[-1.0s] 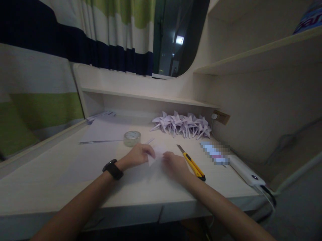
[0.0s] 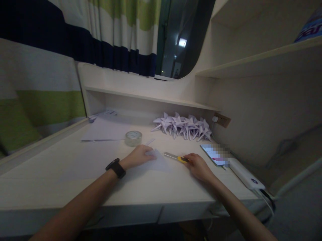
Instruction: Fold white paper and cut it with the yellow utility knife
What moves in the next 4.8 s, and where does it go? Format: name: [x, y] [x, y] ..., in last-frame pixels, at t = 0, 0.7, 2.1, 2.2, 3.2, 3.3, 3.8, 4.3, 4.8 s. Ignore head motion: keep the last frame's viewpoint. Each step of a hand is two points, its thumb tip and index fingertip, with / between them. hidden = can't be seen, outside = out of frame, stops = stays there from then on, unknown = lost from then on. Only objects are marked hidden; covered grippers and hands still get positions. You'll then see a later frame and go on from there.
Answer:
folded white paper: [157, 162] [157, 163] [162, 167] stops
yellow utility knife: [184, 160] [181, 167] [180, 171] [181, 171] [187, 172] [186, 172] [185, 171] [184, 171] [188, 176]
right hand: [188, 163]/[183, 158] [187, 168]/[176, 166] [180, 173]/[176, 171] [180, 174]/[176, 172] [176, 179]/[171, 174] [177, 177]/[172, 172] [177, 173]/[173, 172] [176, 173]/[173, 172] [185, 178]/[182, 178]

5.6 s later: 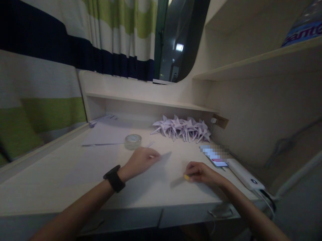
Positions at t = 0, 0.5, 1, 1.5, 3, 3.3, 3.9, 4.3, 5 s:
folded white paper: [163, 157] [156, 169] [159, 171] [159, 171] [155, 168] [154, 167] [153, 166] stops
yellow utility knife: [190, 177] [189, 173] [189, 172] [187, 170] [183, 162] [182, 162] [182, 168] [180, 169] [179, 172]
left hand: [158, 157]/[158, 160] [145, 158]/[138, 158] [154, 180]/[166, 162] [155, 181]/[165, 160] [157, 165]/[164, 146] [157, 160]/[161, 145] [158, 158]/[160, 150] [156, 156]/[158, 149] [155, 156]/[155, 152]
right hand: [189, 181]/[186, 180] [186, 176]/[183, 174] [186, 175]/[183, 174] [184, 173]/[181, 172] [180, 164]/[178, 165] [180, 164]/[177, 164] [172, 170]/[172, 171] [173, 172]/[171, 172] [174, 175]/[173, 177]

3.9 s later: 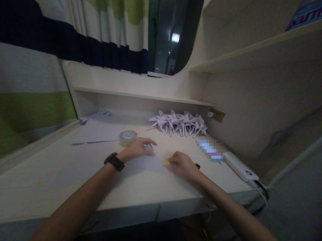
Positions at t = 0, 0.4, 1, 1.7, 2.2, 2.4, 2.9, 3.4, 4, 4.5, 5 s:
folded white paper: [149, 162] [149, 161] [148, 162] [148, 162] [149, 163] [149, 164] [153, 168] [153, 168] [154, 168] [153, 166] [150, 165]
yellow utility knife: [179, 163] [178, 164] [176, 167] [180, 169] [180, 169] [180, 169] [180, 169] [180, 170] [178, 168] [180, 167] [185, 159]
left hand: [154, 154]/[156, 146] [153, 152]/[154, 145] [151, 152]/[151, 148] [150, 152]/[150, 150] [150, 152]/[151, 149] [152, 152]/[154, 148] [153, 168]/[156, 158] [153, 168]/[156, 158] [152, 168]/[156, 158] [151, 166]/[152, 154] unknown
right hand: [169, 166]/[169, 166] [170, 167]/[168, 167] [171, 170]/[170, 172] [170, 174]/[164, 170] [169, 175]/[164, 174] [169, 175]/[165, 174] [169, 174]/[164, 172] [169, 171]/[167, 169] [170, 170]/[167, 170] [175, 172]/[172, 170] [183, 162]/[179, 160]

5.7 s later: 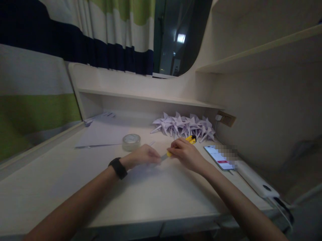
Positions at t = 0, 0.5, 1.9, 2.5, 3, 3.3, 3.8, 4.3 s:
folded white paper: [150, 168] [150, 168] [150, 168] [153, 172] stops
yellow utility knife: [179, 147] [176, 142] [185, 149] [185, 149] [190, 152] [192, 153] stops
left hand: [162, 162]/[160, 164] [157, 155]/[156, 160] unknown
right hand: [171, 153]/[167, 152] [168, 152]/[165, 145] [177, 147]/[173, 149] [174, 151]/[173, 148] [177, 156]/[176, 154] [174, 160]/[176, 157] [173, 161]/[174, 158] [173, 162]/[174, 160]

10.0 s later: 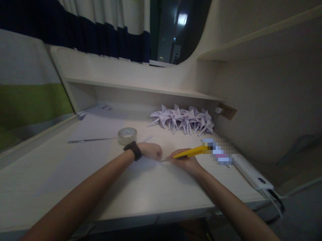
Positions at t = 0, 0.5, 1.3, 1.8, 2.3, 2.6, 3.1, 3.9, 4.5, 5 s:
folded white paper: [150, 163] [150, 164] [151, 158] [150, 162] [148, 161] [147, 162] [154, 168] stops
yellow utility knife: [190, 152] [191, 151] [198, 145] [195, 147] [185, 149] [184, 149] [194, 147] [200, 156] stops
left hand: [157, 160]/[158, 163] [156, 160]/[157, 163] [160, 135]/[161, 133] [151, 141]/[147, 142] [143, 139]/[141, 143] [145, 143]/[144, 141] [158, 173]/[162, 162] [163, 164]/[165, 167] stops
right hand: [170, 161]/[170, 158] [171, 159]/[172, 156] [181, 143]/[183, 142] [176, 147]/[178, 146] [172, 159]/[172, 156] [172, 161]/[171, 158] [182, 155]/[181, 152] [183, 163]/[184, 158] [181, 164]/[181, 161] [181, 165]/[180, 161]

